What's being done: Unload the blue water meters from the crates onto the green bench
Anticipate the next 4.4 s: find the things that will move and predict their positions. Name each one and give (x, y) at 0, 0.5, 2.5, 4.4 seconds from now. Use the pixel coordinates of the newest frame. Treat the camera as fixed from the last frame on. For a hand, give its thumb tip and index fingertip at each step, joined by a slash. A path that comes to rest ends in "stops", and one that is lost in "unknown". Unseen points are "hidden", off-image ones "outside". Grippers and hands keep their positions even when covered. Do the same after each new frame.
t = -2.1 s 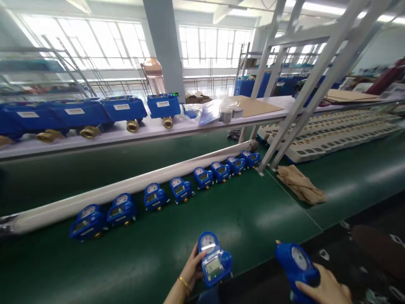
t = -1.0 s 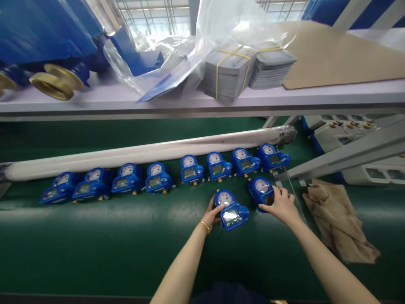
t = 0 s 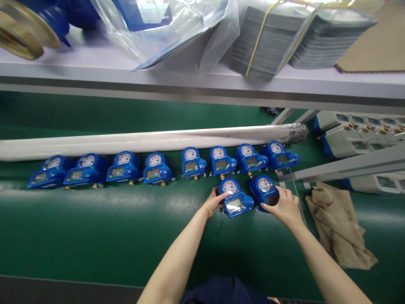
blue water meter: (265, 191) (265, 190) (193, 270) (77, 218)
left hand: (229, 192)/(221, 187) (226, 190)/(222, 189) (133, 265)/(134, 264) (56, 213)/(70, 217)
right hand: (264, 202)/(277, 187) (262, 199)/(276, 186) (188, 282)/(210, 261) (117, 254)/(122, 246)

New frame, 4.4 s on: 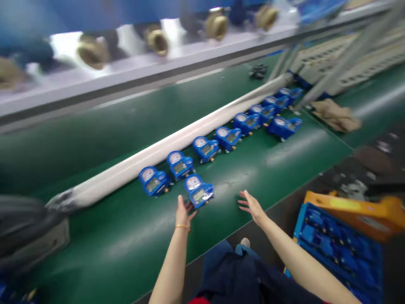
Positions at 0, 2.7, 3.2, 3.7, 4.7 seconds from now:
blue water meter: hidden (347, 235) (336, 275) (227, 237) (227, 226)
blue water meter: hidden hidden hidden (297, 184) (242, 175)
left hand: (181, 198)/(187, 200) (356, 234)/(336, 225) (336, 271)/(319, 256) (230, 236)/(221, 227) (224, 221)/(219, 219)

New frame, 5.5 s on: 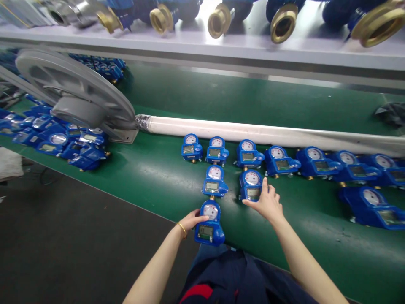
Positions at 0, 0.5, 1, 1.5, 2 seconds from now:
right hand: (245, 196)/(267, 178) (245, 198)/(266, 184) (259, 217)/(280, 203) (262, 227)/(276, 216) (264, 233)/(276, 222)

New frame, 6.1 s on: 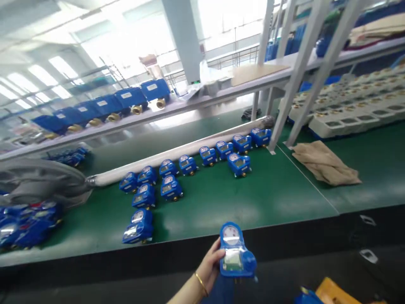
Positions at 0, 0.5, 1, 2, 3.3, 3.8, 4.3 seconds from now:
blue water meter: hidden (194, 189) (192, 187) (192, 181) hidden hidden hidden
blue water meter: hidden (218, 181) (216, 176) (216, 171) (218, 167) stops

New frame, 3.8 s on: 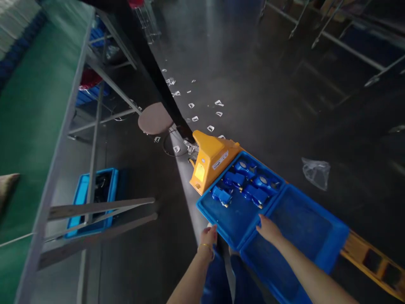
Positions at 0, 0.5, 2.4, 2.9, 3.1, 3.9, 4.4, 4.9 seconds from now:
blue water meter: (221, 196) (218, 198) hidden hidden hidden hidden hidden outside
blue water meter: (234, 180) (231, 183) outside outside outside outside outside outside
left hand: (214, 224)/(214, 229) (222, 193)/(214, 200) unknown
right hand: (260, 225)/(258, 215) (230, 191)/(236, 180) outside outside outside outside outside outside

